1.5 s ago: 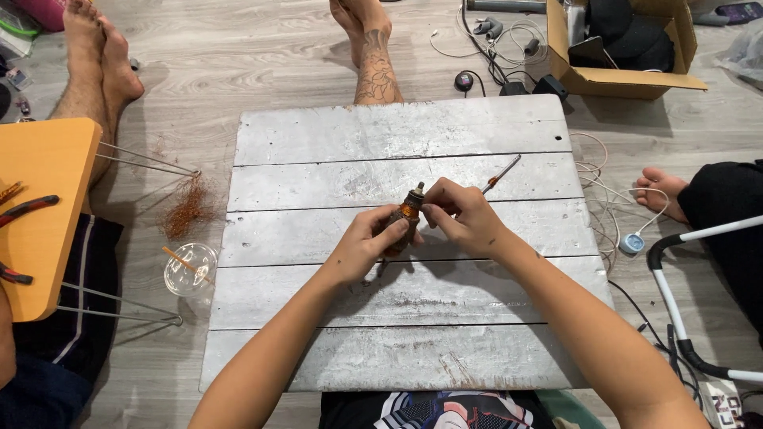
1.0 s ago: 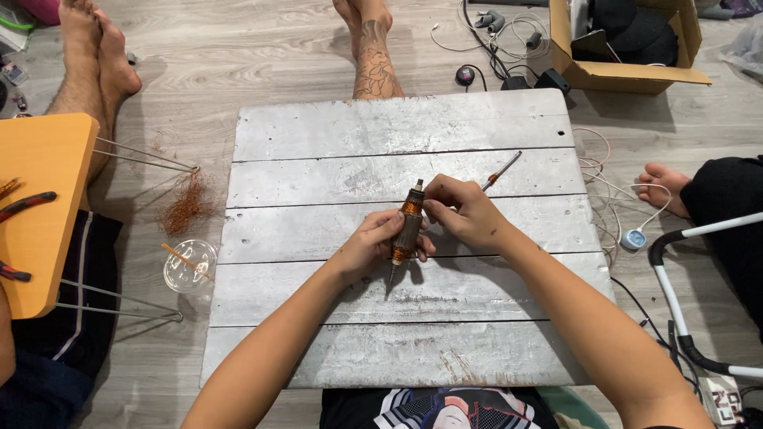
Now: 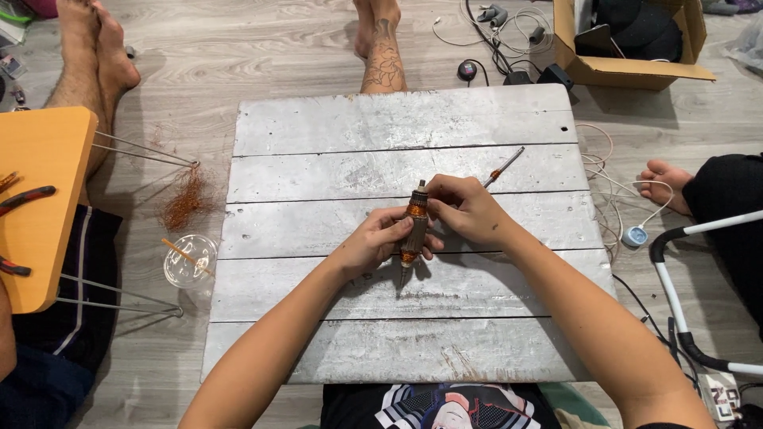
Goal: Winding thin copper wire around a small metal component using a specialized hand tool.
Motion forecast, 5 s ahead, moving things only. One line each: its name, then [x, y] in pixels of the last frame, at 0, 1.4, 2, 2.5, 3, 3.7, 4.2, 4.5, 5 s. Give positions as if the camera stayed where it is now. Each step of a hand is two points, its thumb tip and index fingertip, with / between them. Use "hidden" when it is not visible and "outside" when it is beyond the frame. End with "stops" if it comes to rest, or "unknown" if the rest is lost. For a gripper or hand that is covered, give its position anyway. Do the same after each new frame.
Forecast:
copper-wound motor armature: [414, 231] [411, 220] [402, 210] [399, 208] [404, 254] [384, 209] [391, 218] [383, 206] [399, 234]
left hand: [413, 217]/[431, 225] [417, 226]/[430, 210] [412, 210]/[419, 188] [406, 209]/[415, 189] [417, 272]/[417, 254] [402, 225]/[393, 194] [403, 233]/[396, 208] [396, 218]/[388, 193] [402, 248]/[399, 226]
right hand: [428, 203]/[424, 202] [430, 197]/[428, 197] [435, 187]/[432, 187] [431, 200]/[428, 206] [421, 213]/[422, 215] [420, 211]/[423, 215] [422, 222]/[421, 219] [418, 217]/[420, 216] [425, 214]/[425, 210]

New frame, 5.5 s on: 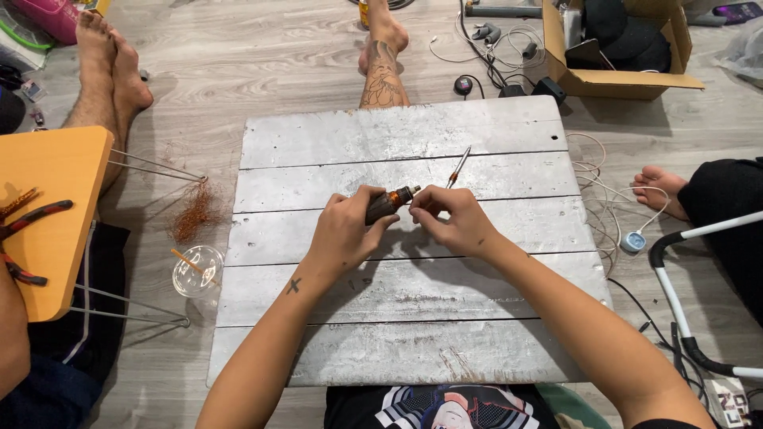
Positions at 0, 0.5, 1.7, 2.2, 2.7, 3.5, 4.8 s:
copper-wound motor armature: [380, 209] [398, 243] [385, 219] [386, 232] [382, 215] [384, 217] [389, 230]
left hand: [392, 218]/[383, 192] [410, 258]/[409, 232] [395, 234]/[389, 208] [397, 249]/[396, 223] [392, 229]/[385, 203] [394, 233]/[385, 210] [397, 244]/[397, 217]

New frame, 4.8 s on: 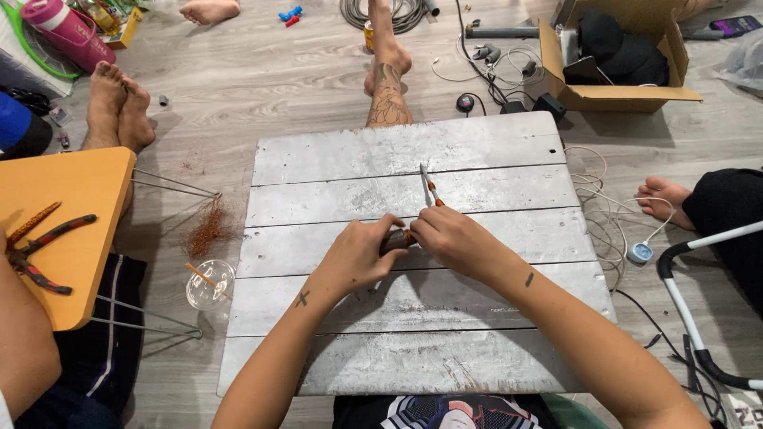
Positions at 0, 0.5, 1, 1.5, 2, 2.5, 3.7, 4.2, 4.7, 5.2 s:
copper-wound motor armature: [392, 241] [390, 225] [388, 217] [383, 215] [352, 195] [275, 174] [312, 189] [382, 225] [379, 219] [379, 214]
thin metal rod tool with copper wire: [428, 189] [428, 189] [428, 189] [428, 189] [484, 205] [487, 187] stops
left hand: [400, 254]/[399, 228] [399, 234]/[402, 202] [400, 227]/[400, 202] [403, 220]/[400, 197] [368, 195]/[360, 174] [274, 163]/[261, 150] [331, 182]/[318, 163] [400, 232]/[407, 216] [393, 228]/[402, 207] [395, 223]/[395, 195]
right hand: [417, 232]/[421, 232] [411, 232]/[411, 225] [412, 230]/[414, 229] [405, 226]/[406, 219] [434, 200]/[418, 180] [445, 185]/[438, 168] [458, 192]/[442, 180] [431, 223]/[412, 231] [414, 225]/[410, 243] [410, 227]/[411, 237]

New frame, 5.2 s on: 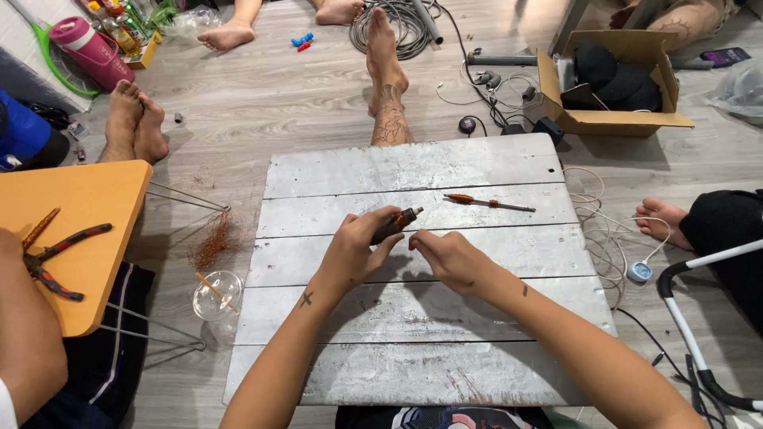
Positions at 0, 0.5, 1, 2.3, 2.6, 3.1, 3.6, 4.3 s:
copper-wound motor armature: [386, 226] [394, 255] [382, 234] [387, 242] [382, 232] [398, 276] [385, 249] [374, 231]
left hand: [401, 236]/[402, 209] [403, 271]/[403, 250] [400, 242]/[392, 223] [404, 251]/[398, 228] [398, 241]/[397, 220] [405, 289]/[409, 267] [399, 260]/[401, 240] [388, 236]/[387, 216]
right hand: [415, 240]/[416, 249] [432, 235]/[422, 248] [421, 242]/[417, 238] [421, 245]/[420, 242] [419, 241]/[417, 241] [424, 247]/[422, 245] [419, 249]/[421, 248] [415, 247]/[417, 241]

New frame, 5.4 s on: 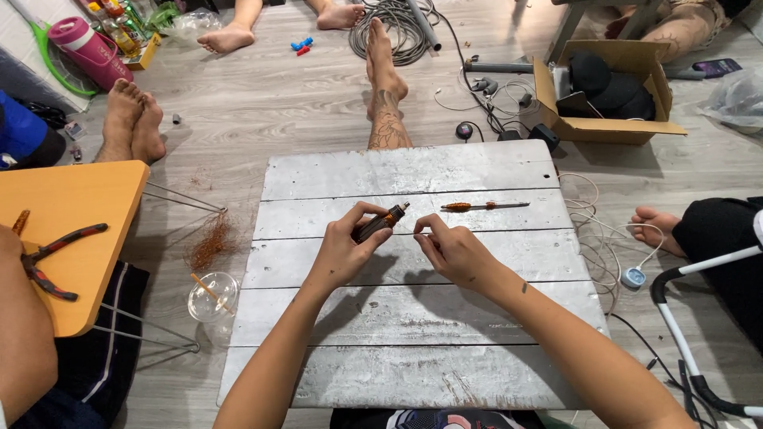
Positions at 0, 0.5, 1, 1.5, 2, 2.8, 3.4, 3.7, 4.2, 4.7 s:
copper-wound motor armature: [374, 228] [371, 225] [379, 236] [398, 270] [385, 242] [388, 255] [386, 243] [380, 233] [393, 263] [391, 251]
left hand: [389, 232]/[388, 216] [388, 231]/[382, 207] [392, 245]/[382, 215] [408, 284]/[406, 254] [399, 252]/[392, 227] [401, 266]/[397, 244] [401, 254]/[393, 235] [396, 242]/[386, 223] [405, 275]/[404, 253] [406, 259]/[402, 237]
right hand: [421, 235]/[417, 231] [418, 240]/[416, 237] [421, 238]/[419, 239] [423, 242]/[422, 239] [417, 244]/[418, 242] [422, 246]/[423, 247] [416, 250]/[420, 247] [417, 244]/[418, 244] [418, 241]/[420, 241] [420, 250]/[418, 246]

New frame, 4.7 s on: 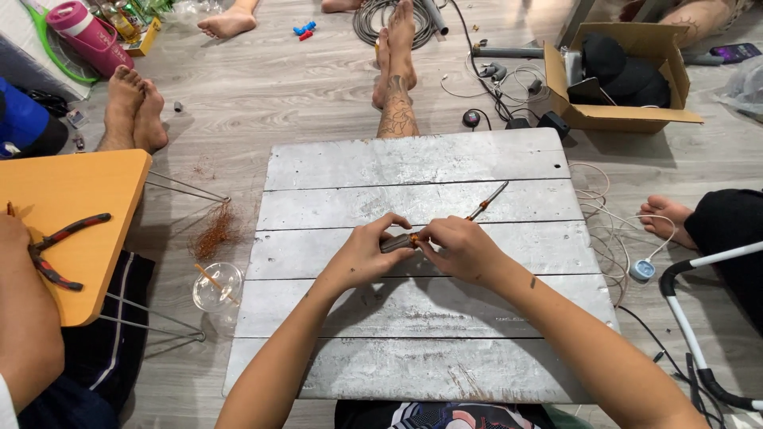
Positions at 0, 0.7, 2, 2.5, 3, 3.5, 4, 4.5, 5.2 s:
copper-wound motor armature: [396, 244] [389, 227] [390, 231] [392, 240] [402, 262] [385, 225] [397, 271] [385, 231] [402, 264]
left hand: [411, 253]/[407, 231] [405, 234]/[404, 213] [406, 239]/[403, 216] [409, 251]/[411, 229] [414, 275]/[413, 256] [401, 233]/[400, 211] [410, 283]/[412, 259] [400, 239]/[392, 218] [413, 280]/[416, 259]
right hand: [425, 243]/[423, 239] [423, 235]/[425, 237] [420, 240]/[424, 238] [423, 235]/[422, 233] [425, 237]/[422, 234] [421, 238]/[421, 239] [423, 238]/[419, 237] [418, 242]/[420, 242] [428, 224]/[426, 227]

